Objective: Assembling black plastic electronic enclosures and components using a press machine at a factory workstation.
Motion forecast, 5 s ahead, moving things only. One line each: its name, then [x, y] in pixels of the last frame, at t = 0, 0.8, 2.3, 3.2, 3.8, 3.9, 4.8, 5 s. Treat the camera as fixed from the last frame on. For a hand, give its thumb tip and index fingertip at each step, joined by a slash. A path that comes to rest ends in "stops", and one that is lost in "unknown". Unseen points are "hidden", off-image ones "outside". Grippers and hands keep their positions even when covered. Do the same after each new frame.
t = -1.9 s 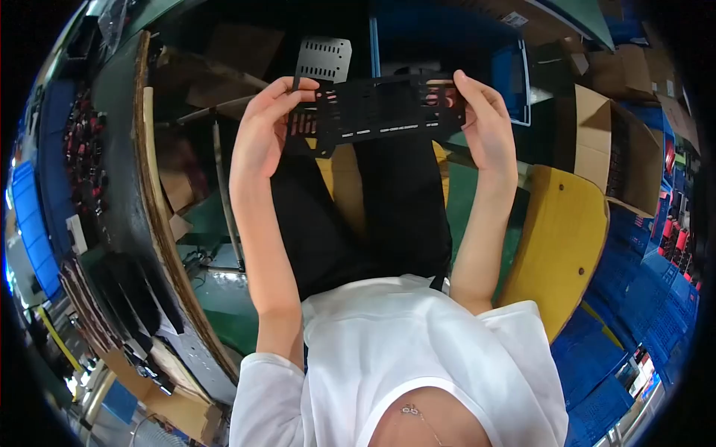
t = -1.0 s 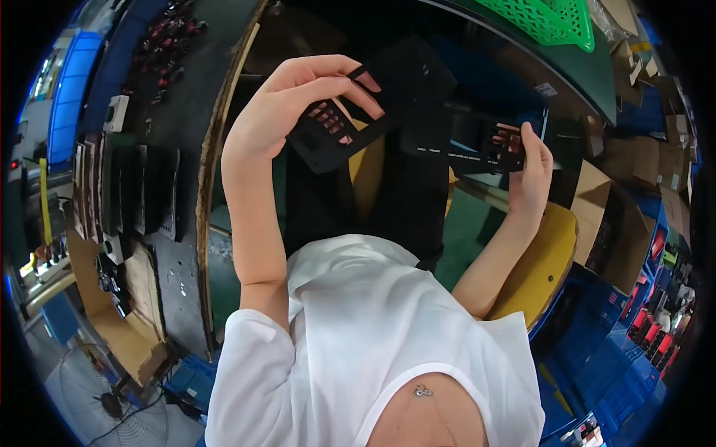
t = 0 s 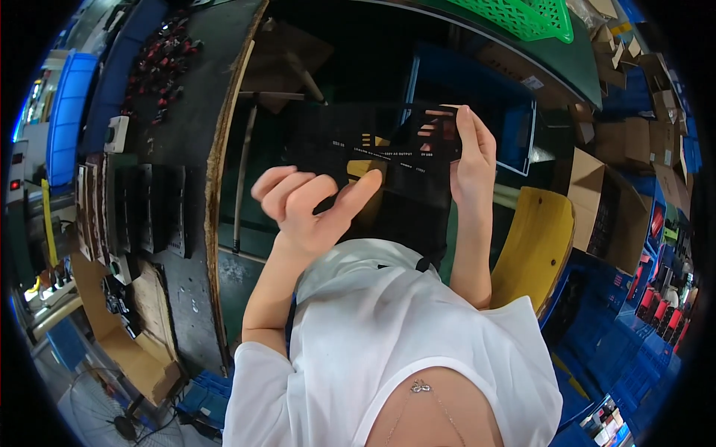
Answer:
stack of black slotted panels: [401, 133] [380, 157] [287, 100] [232, 204] [173, 224] [178, 230] [187, 221] [191, 215]
left hand: [355, 175]/[363, 173] [346, 167]/[351, 149] [278, 147]/[246, 104] [247, 235]/[182, 193] [198, 249]/[148, 230] [205, 258]/[158, 245] [213, 249]/[180, 264] [211, 247]/[193, 258]
right hand: [463, 107]/[434, 109] [427, 105]/[410, 118] [326, 50]/[314, 72] [286, 138]/[267, 117] [218, 205]/[182, 154] [221, 213]/[185, 165] [217, 176]/[188, 150] [213, 179]/[193, 156]

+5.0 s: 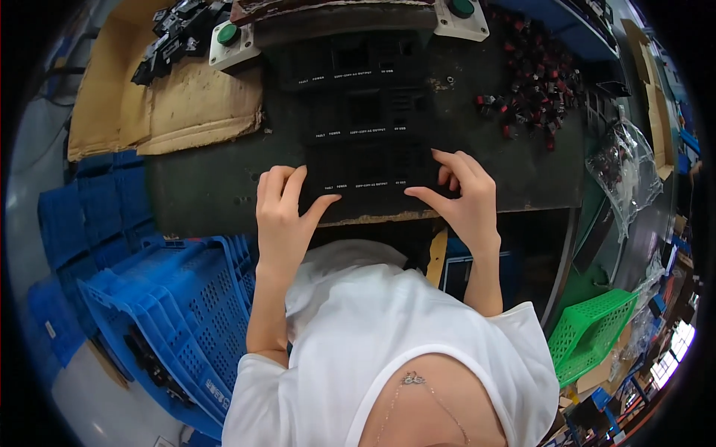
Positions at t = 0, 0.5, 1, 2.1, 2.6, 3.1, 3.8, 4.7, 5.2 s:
left hand: [329, 195]/[305, 172] [305, 230]/[296, 221] [315, 202]/[317, 208] [303, 206]/[305, 191] [317, 196]/[317, 184] [314, 200]/[312, 187] [328, 319]/[351, 291] unknown
right hand: [414, 189]/[436, 155] [468, 199]/[484, 184] [438, 238]/[445, 219] [443, 144]/[443, 135] [449, 174]/[450, 164] [445, 132]/[446, 120] [470, 250]/[463, 233] [530, 323]/[547, 313] unknown

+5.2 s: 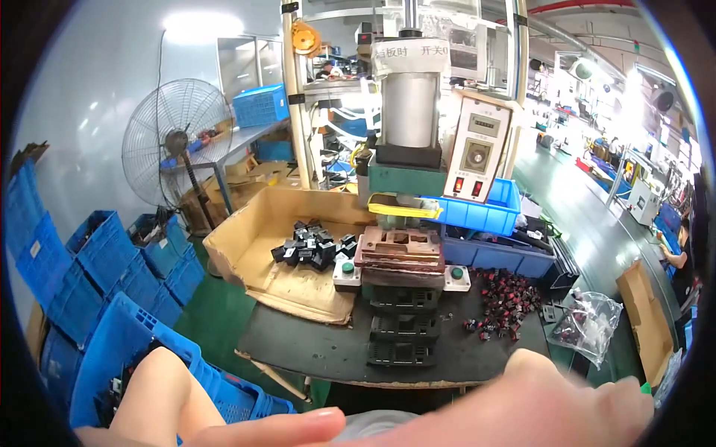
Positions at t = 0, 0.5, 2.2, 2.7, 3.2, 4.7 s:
left hand: [102, 444]/[62, 335] [105, 390]/[99, 313] unknown

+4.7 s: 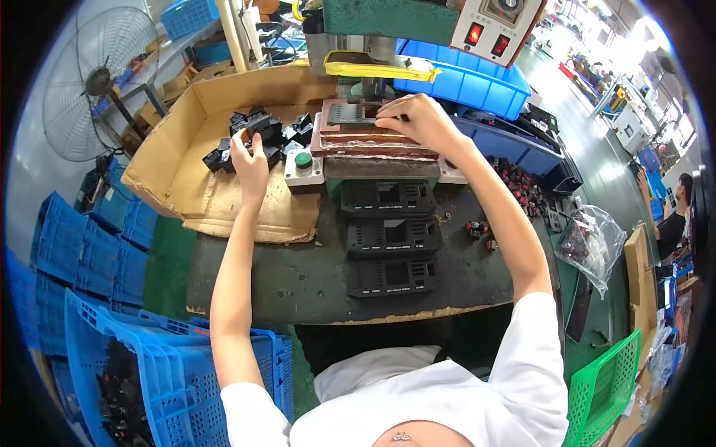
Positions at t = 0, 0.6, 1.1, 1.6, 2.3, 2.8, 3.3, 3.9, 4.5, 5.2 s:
black socket module: [257, 130] [265, 141] [277, 145] [351, 120] [375, 106] stops
red and black rocker switch: hidden hidden hidden [480, 224] [482, 213] [484, 180] [490, 177] [469, 182] [416, 108] [411, 110]
left hand: [254, 133]/[245, 129] [264, 131]/[264, 133] [274, 142]/[271, 128] [341, 134]/[339, 102] [374, 110]/[376, 92] [377, 112]/[378, 95] [372, 112]/[371, 102] [302, 157]/[301, 147] [308, 162]/[310, 155] [307, 162]/[307, 153]
right hand: [384, 123]/[381, 115] [481, 199]/[478, 193] [476, 226]/[468, 218] [475, 228]/[465, 223] [476, 223]/[471, 216] [485, 189]/[475, 176] [492, 184]/[487, 162] [481, 186]/[466, 159] [420, 106]/[421, 101] [434, 107]/[428, 101]

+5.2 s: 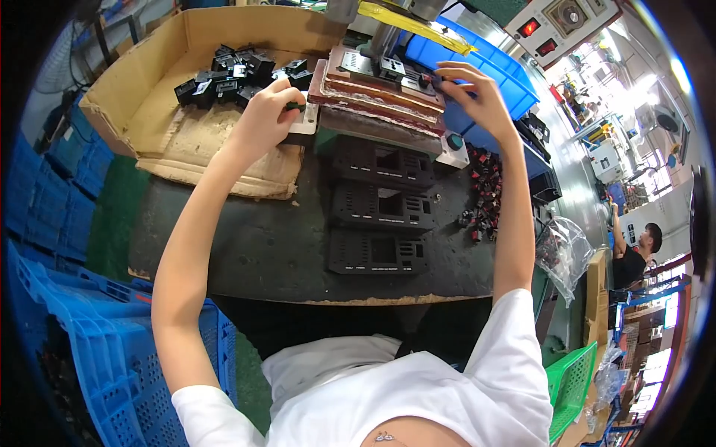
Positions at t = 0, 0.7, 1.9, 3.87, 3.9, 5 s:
black slotted panel: [387, 73] [387, 73] [381, 70] [389, 147] [388, 147] [221, 176]
black socket module: [390, 69] [390, 69] [386, 67] [395, 151] [394, 151] [225, 172]
red and black rocker switch: [425, 80] [425, 80] hidden [451, 170] [451, 171] [323, 151]
left hand: [295, 109]/[298, 100] [291, 100]/[290, 95] [284, 89]/[281, 74] [292, 111]/[357, 175] [298, 112]/[356, 165] [222, 180]/[201, 125]
right hand: [448, 84]/[442, 77] [473, 126]/[466, 126] [372, 75]/[376, 53] [439, 150]/[434, 159] [438, 151]/[433, 159] [387, 257]/[396, 240]

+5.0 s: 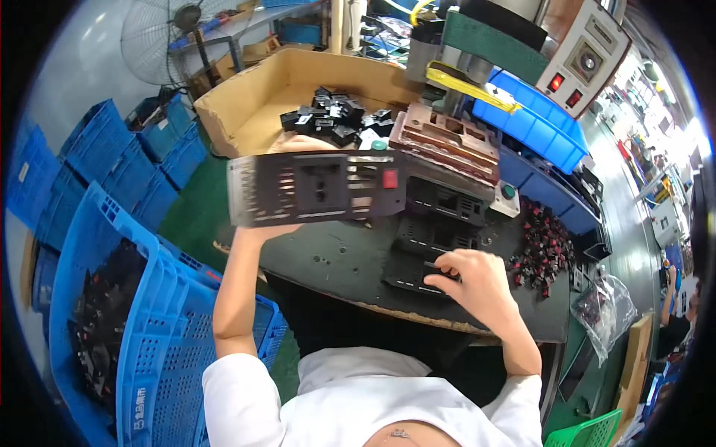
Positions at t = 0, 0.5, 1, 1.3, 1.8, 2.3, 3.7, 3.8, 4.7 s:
black slotted panel: [317, 187] [103, 301] hidden hidden hidden hidden hidden hidden hidden
black socket module: [320, 184] [105, 300] hidden hidden hidden hidden hidden hidden hidden
black slotted panel: hidden [432, 275] [448, 204] [444, 126] stops
black socket module: hidden hidden hidden [314, 125] [310, 122] [351, 112] [447, 117] stops
left hand: [317, 189]/[309, 148] [284, 125]/[277, 100] [325, 140]/[327, 117] [328, 137]/[321, 122] [313, 140]/[317, 107] [352, 121]/[349, 93] [448, 122]/[461, 111] [450, 124]/[460, 113] [447, 125]/[454, 118]
right hand: [433, 280]/[444, 268] [436, 298]/[439, 285] [476, 209]/[469, 197] [461, 132]/[460, 123] [480, 133]/[481, 122] [529, 239]/[525, 229] [540, 201]/[540, 212] [542, 201]/[542, 212] [541, 201]/[533, 186]

